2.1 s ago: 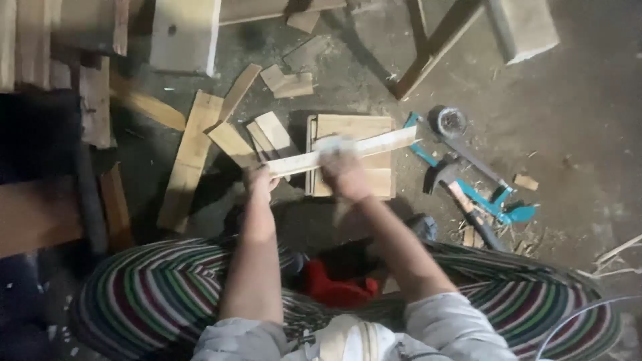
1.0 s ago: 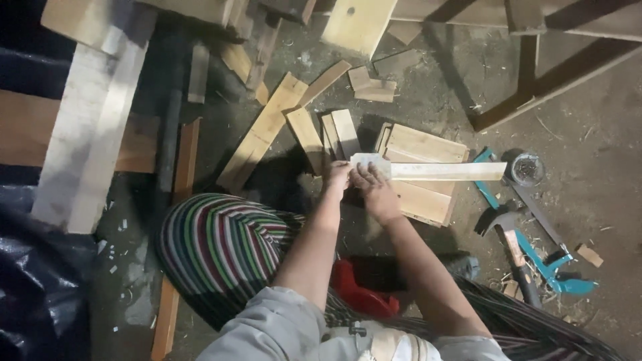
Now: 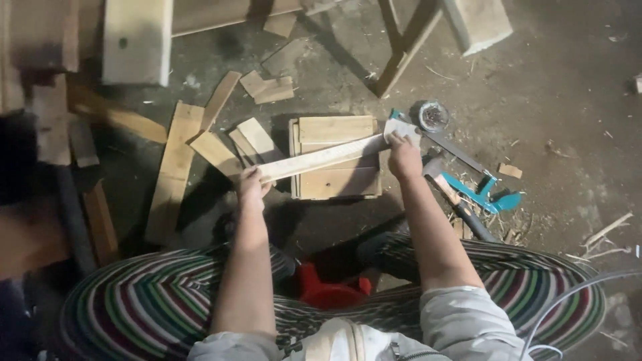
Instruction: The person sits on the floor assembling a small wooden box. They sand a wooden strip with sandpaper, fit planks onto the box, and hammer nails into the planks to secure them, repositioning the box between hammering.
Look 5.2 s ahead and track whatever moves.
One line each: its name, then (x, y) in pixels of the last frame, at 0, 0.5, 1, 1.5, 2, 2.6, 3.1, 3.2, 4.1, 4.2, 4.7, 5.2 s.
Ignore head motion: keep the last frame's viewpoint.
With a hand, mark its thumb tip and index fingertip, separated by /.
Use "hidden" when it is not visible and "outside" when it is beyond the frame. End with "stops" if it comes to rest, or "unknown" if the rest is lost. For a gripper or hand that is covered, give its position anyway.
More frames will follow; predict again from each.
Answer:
long wooden strip: (329, 157) (345, 161) (344, 166) (345, 169) (335, 173) (333, 176) (347, 171) (341, 172) (207, 134) (209, 132) (213, 132) (198, 138)
sandpaper piece: (401, 132) (329, 152) (358, 154) (403, 154) (358, 154) (339, 161) (305, 171) (319, 162) (264, 186) (263, 179) (270, 183) (248, 179)
left hand: (258, 167)/(256, 165) (270, 173)/(269, 166) (269, 160)/(261, 158) (278, 172)/(271, 167) (262, 177)/(257, 174) (268, 179)/(258, 179) (277, 180)/(277, 173) (271, 183)/(269, 176) (240, 187)/(232, 190) (244, 193)/(237, 190) (242, 164)/(241, 160) outside
right hand: (396, 148)/(388, 136) (336, 175)/(329, 163) (353, 173)/(350, 163) (400, 175)/(396, 159) (366, 180)/(359, 164) (344, 186)/(338, 176) (316, 201)/(304, 183) (333, 186)/(320, 173) (281, 206)/(269, 190) (276, 199)/(268, 184) (302, 194)/(300, 180) (380, 172)/(387, 167)

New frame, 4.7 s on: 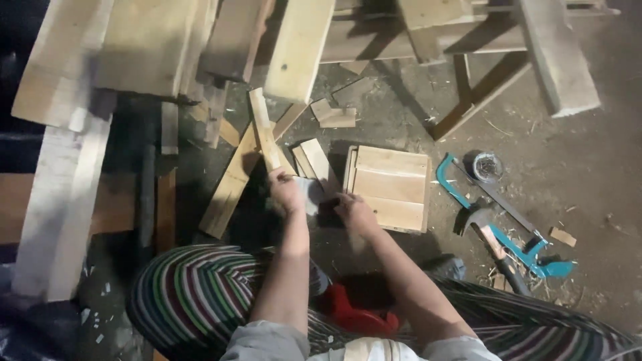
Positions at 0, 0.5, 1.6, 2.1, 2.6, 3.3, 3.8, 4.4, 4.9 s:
sandpaper piece: (308, 195) (290, 186) stops
short pale plank: (319, 163) (319, 163) (319, 163) (307, 151) (327, 137) (344, 171) stops
left hand: (284, 173)/(284, 170) outside (310, 188)/(308, 188) (316, 180)/(319, 180) (318, 172)/(314, 165) (332, 200)/(323, 197) (336, 181)/(331, 163) stops
right hand: (336, 209)/(336, 196) (411, 200)/(418, 197) (407, 201)/(412, 199) (406, 202)/(410, 199) (406, 198)/(411, 195) (408, 199)/(415, 194) (408, 199)/(415, 194) (340, 213)/(344, 187) (344, 205)/(343, 191)

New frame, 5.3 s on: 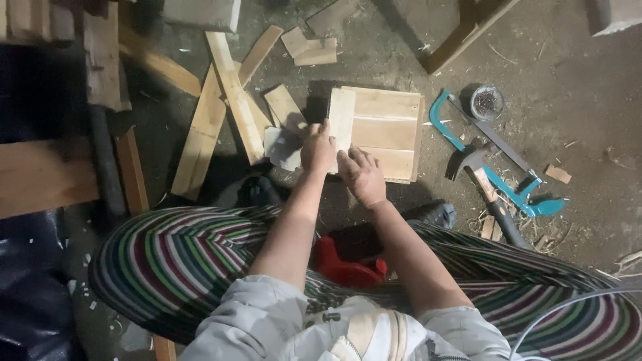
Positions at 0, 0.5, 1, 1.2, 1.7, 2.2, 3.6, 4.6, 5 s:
left hand: (332, 140)/(327, 123) (333, 138)/(323, 122) (331, 137)/(325, 122) (328, 132)/(324, 121) (340, 135)/(323, 123) (340, 135)/(322, 122) (286, 120)/(283, 121) (297, 131)/(291, 127) (304, 133)/(276, 120)
right hand: (341, 168)/(340, 153) (341, 173)/(340, 151) (337, 170)/(338, 151) (338, 171)/(338, 150) (342, 169)/(339, 152) (367, 161)/(370, 145) (436, 155)/(435, 149) (377, 158)/(381, 148) (397, 157)/(396, 149)

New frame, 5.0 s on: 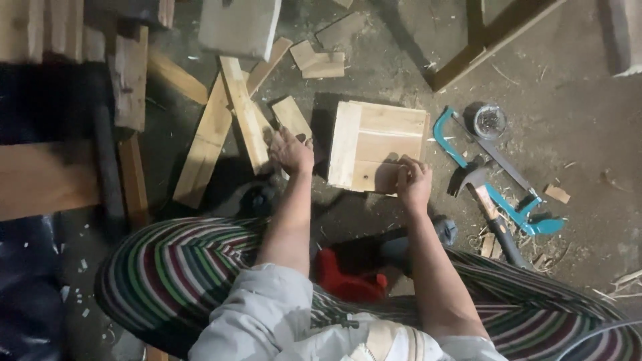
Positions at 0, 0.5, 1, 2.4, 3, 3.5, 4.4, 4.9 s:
short tan plank: (293, 122) (307, 117) (309, 119) (369, 144) stops
left hand: (310, 142)/(283, 128) (308, 135)/(288, 116) (304, 136)/(287, 126) (353, 151)/(347, 129) stops
right hand: (403, 169)/(402, 161) (404, 170)/(407, 161) (405, 172)/(407, 163) (378, 156)/(383, 143) (373, 157)/(379, 144) (377, 155)/(384, 143) (362, 184)/(371, 157) (366, 183)/(373, 156)

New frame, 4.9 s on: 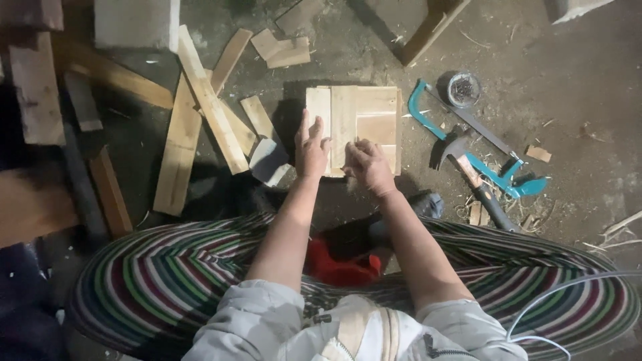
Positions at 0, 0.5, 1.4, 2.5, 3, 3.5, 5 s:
short pale plank: (318, 130) (317, 130) (318, 132) (307, 123) (313, 133) (311, 131) (310, 178)
short tan plank: (343, 130) (342, 130) (343, 135) (337, 125) (343, 139) (340, 139) (334, 146)
small wooden box: (353, 131) (353, 131) (353, 131) (351, 123) (363, 115) (361, 115) (344, 148)
left hand: (331, 141)/(322, 119) (332, 141)/(321, 118) (325, 125)/(304, 113) (322, 130)/(292, 117) (326, 142)/(292, 126) (329, 141)/(298, 120) (309, 148)/(295, 139)
right hand: (346, 174)/(349, 146) (347, 171)/(347, 147) (346, 115)/(338, 94) (378, 141)/(401, 132) (379, 151)/(410, 133) (379, 152)/(405, 133) (307, 211)/(318, 208)

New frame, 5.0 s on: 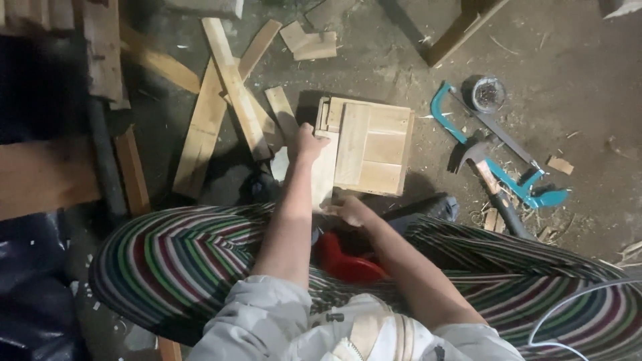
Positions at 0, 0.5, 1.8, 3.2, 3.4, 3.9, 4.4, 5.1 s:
short pale plank: (323, 171) (325, 141) (326, 137) (324, 139) (324, 140) (321, 139) (323, 141) (329, 145)
left hand: (326, 141)/(312, 131) (317, 126)/(315, 119) (312, 135)/(310, 123) (329, 130)/(311, 118) (329, 129)/(310, 116) (329, 129)/(309, 113) (327, 130)/(309, 116) (294, 126)/(285, 125)
right hand: (318, 204)/(328, 203) (327, 178)/(329, 181) (332, 172)/(335, 170) (339, 168)/(362, 141) (340, 169)/(361, 140) (339, 168)/(360, 138) (334, 190)/(354, 142) (375, 154)/(410, 128)

